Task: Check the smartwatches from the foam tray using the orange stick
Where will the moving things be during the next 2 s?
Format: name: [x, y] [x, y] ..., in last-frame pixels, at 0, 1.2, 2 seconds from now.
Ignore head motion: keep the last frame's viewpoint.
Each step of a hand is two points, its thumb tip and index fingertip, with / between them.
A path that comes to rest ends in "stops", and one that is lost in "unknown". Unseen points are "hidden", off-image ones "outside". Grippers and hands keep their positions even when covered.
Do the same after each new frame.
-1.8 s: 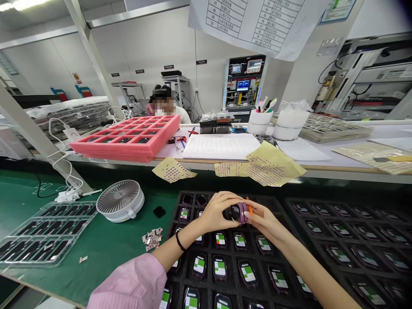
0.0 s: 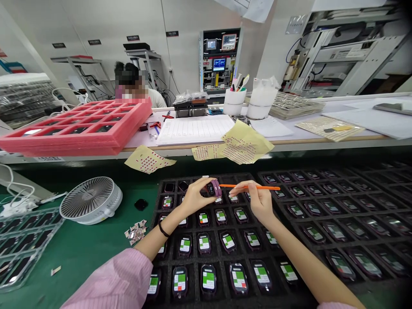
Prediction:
orange stick: [250, 187] [248, 189] [232, 192]
left hand: [218, 196]/[218, 180] [217, 200]/[219, 183] [222, 205]/[222, 187]
right hand: [249, 182]/[235, 189] [241, 186]/[230, 192] [220, 192]/[216, 185]

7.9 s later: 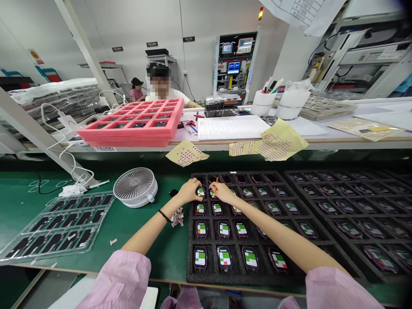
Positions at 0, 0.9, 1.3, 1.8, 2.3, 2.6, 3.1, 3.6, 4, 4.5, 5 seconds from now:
orange stick: [216, 186] [258, 184] [250, 182] [262, 181] [260, 186] [256, 187] [247, 185] [258, 179] [247, 189] [255, 180] [250, 180]
purple smartwatch: [201, 191] [221, 174] [222, 170] [228, 173] [239, 182] [238, 182] [238, 183] [233, 175] stops
purple smartwatch: [212, 192] [245, 183] [240, 185] [250, 187] hidden hidden hidden [243, 186] [240, 196] [244, 187] [246, 178]
left hand: [200, 199]/[201, 190] [219, 172]/[220, 171] [219, 168]/[222, 164] [227, 171]/[229, 169] [238, 180]/[238, 183] [236, 178]/[238, 186] [236, 179]/[239, 186] [233, 176]/[235, 174] [243, 187]/[238, 173] [241, 180]/[238, 169] [236, 174]/[237, 171]
right hand: [213, 187]/[208, 190] [242, 191]/[241, 177] [237, 193]/[235, 181] [245, 184]/[242, 175] [248, 185]/[242, 177] [246, 187]/[238, 177] [239, 189]/[238, 173] [243, 190]/[241, 175] [238, 203]/[236, 191] [240, 193]/[242, 182] [247, 182]/[243, 175]

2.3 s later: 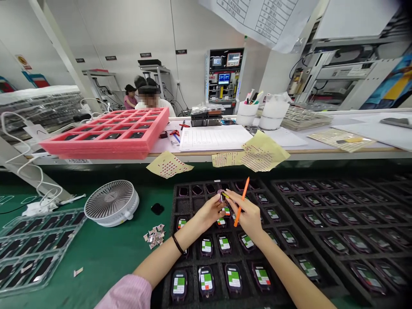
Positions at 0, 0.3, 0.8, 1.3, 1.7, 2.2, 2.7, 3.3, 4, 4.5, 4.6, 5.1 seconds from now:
orange stick: [241, 202] [238, 203] [230, 200] [241, 192] [233, 202] [240, 193] [233, 194] [238, 197] [237, 201] [239, 197] stops
purple smartwatch: [222, 197] [220, 196] [222, 198] [217, 189] [220, 192] [220, 191] [218, 192] [218, 192] [220, 194] [217, 191] [213, 190] [218, 189]
purple smartwatch: hidden hidden hidden [227, 200] [226, 209] [229, 200] [229, 193] [229, 198] [230, 198] [232, 195] stops
left hand: [220, 194]/[221, 197] [219, 192]/[222, 200] [219, 193]/[222, 200] [216, 189]/[219, 188] [225, 203]/[221, 187] [223, 196]/[220, 182] [218, 188]/[220, 185] [222, 193]/[220, 187] [219, 189]/[221, 186] [213, 200]/[218, 180] [206, 197]/[215, 179] [219, 193]/[219, 180]
right hand: [230, 201]/[223, 192] [228, 202]/[220, 192] [223, 204]/[220, 187] [227, 205]/[225, 188] [223, 218]/[221, 204] [225, 207]/[226, 195] [229, 197]/[227, 188] [231, 196]/[226, 190] [230, 197]/[227, 190] [230, 203]/[228, 188] [231, 202]/[229, 187] [228, 203]/[228, 187]

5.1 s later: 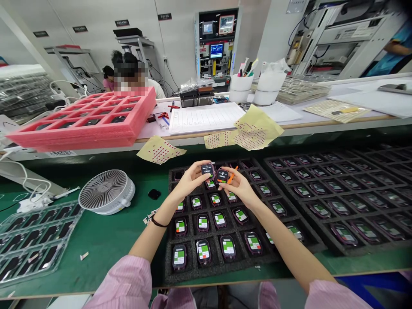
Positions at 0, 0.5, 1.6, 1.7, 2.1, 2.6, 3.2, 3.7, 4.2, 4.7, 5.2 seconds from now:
left hand: [211, 175]/[211, 162] [208, 170]/[210, 164] [209, 172]/[209, 165] [208, 170]/[210, 167] [212, 174]/[211, 169] [207, 168]/[207, 170] [212, 176]/[211, 167] [212, 174]/[211, 169] [213, 178]/[211, 166] [213, 177]/[211, 166] [208, 171]/[208, 164]
right hand: [220, 184]/[221, 168] [221, 181]/[220, 169] [222, 178]/[221, 170] [224, 176]/[222, 172] [224, 177]/[222, 172] [220, 180]/[218, 172] [223, 177]/[223, 174] [220, 182]/[219, 172] [220, 182]/[219, 171] [225, 176]/[223, 174] [219, 185]/[220, 169]

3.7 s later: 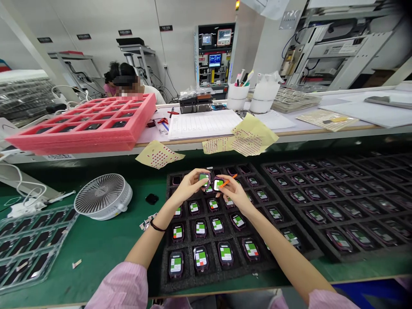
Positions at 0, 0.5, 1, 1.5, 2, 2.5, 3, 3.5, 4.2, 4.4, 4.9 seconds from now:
orange stick: [227, 182] [228, 183] [229, 183] [229, 182] [227, 181] [225, 184] [226, 191] [227, 195] [246, 182] stops
purple smartwatch: [204, 179] [205, 178] [205, 178] [203, 176] [207, 181] [208, 192] [208, 195] [211, 196] [209, 184] stops
purple smartwatch: [218, 185] [219, 184] [225, 186] [220, 184] [219, 185] [215, 190] [217, 195] [220, 195] [215, 183] stops
left hand: [210, 179]/[210, 174] [211, 184]/[209, 171] [211, 182]/[209, 172] [207, 176]/[206, 169] [213, 191]/[212, 174] [212, 196]/[217, 184] [220, 203]/[223, 186] [220, 204]/[224, 187] [216, 192]/[215, 175] stops
right hand: [218, 187]/[217, 177] [218, 187]/[217, 176] [223, 181]/[221, 179] [217, 190]/[218, 174] [222, 182]/[218, 174] [216, 191]/[213, 177] [221, 194]/[213, 186] [219, 197]/[212, 184] [248, 172]/[233, 183] stops

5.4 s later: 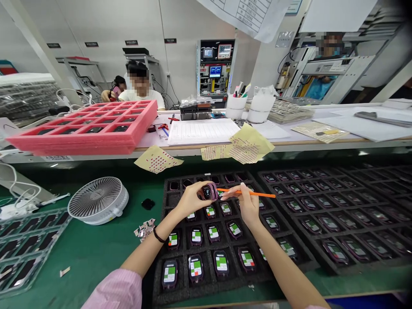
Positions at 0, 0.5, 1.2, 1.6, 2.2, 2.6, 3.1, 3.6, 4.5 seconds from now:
orange stick: [246, 193] [244, 193] [243, 193] [237, 193] [233, 195] [233, 196] [234, 192] [194, 191] [223, 186]
purple smartwatch: [207, 192] [209, 195] [207, 194] [207, 195] [211, 188] [208, 193] [202, 185] [174, 200] [174, 201]
purple smartwatch: [214, 191] [215, 194] [214, 193] [213, 194] [219, 189] [215, 193] [218, 187] [189, 198] [190, 199]
left hand: [213, 200]/[214, 184] [214, 202]/[216, 185] [212, 202]/[215, 186] [212, 201]/[214, 188] [216, 198]/[220, 188] [213, 198]/[214, 186] [203, 194]/[202, 179] [175, 204]/[178, 194] [207, 205]/[205, 195]
right hand: [242, 184]/[228, 194] [240, 185]/[227, 195] [238, 187]/[224, 196] [225, 191]/[230, 195] [219, 195]/[231, 198] [221, 192]/[230, 198] [222, 188]/[231, 196] [186, 197]/[192, 198] [219, 186]/[214, 189]

